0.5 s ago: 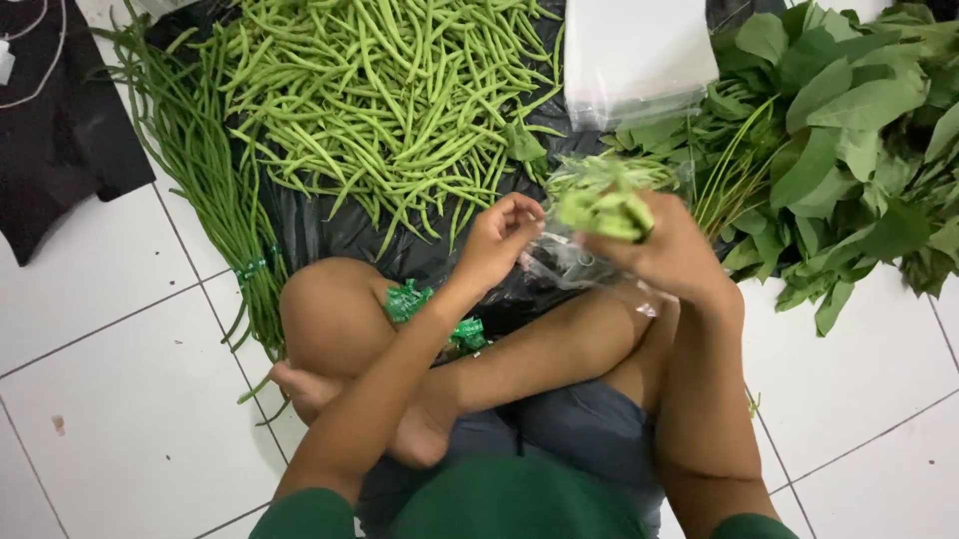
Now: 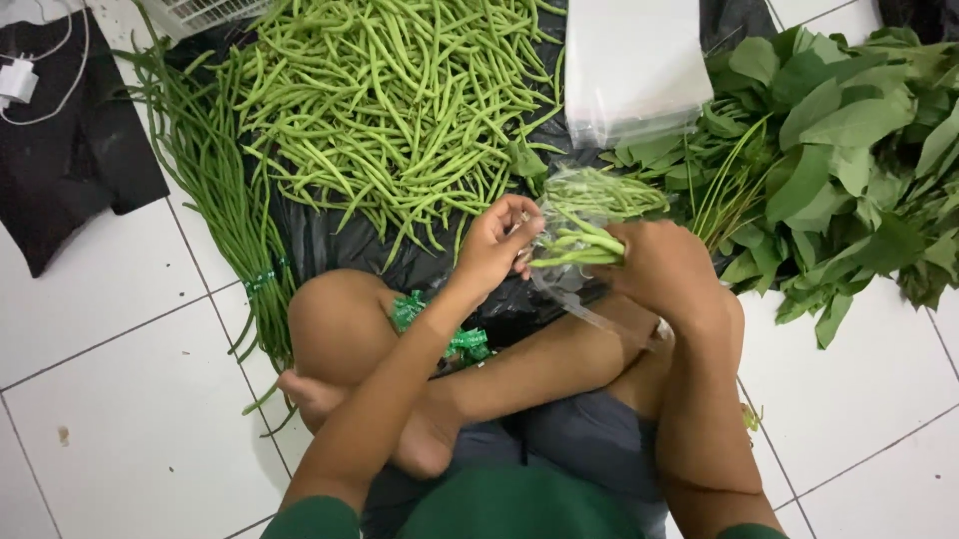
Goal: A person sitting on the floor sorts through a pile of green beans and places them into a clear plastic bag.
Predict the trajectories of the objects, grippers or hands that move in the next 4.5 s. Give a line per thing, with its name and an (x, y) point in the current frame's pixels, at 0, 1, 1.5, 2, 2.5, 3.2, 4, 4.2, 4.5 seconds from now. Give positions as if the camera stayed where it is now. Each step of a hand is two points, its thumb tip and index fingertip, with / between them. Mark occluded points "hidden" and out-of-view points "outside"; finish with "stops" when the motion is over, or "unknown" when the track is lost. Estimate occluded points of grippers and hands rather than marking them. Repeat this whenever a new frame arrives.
clear plastic bag: (596, 247) (595, 246) (597, 232) stops
handful of green beans: (587, 243) (625, 234) (553, 254) (557, 245) (564, 237) (558, 231) (556, 239) (554, 234) (558, 231)
left hand: (540, 222)/(537, 217) (545, 235)/(532, 255) (534, 230)/(526, 253) (534, 224)/(531, 246) (536, 218)/(530, 250) (533, 221)/(527, 248) stops
right hand: (599, 274)/(611, 248) (636, 246)/(640, 236) (552, 266)/(547, 265) (577, 262)/(574, 241) (579, 251)/(597, 235) (564, 245)/(575, 215) (552, 270)/(567, 237) (558, 255)/(565, 231) (565, 251)/(579, 228)

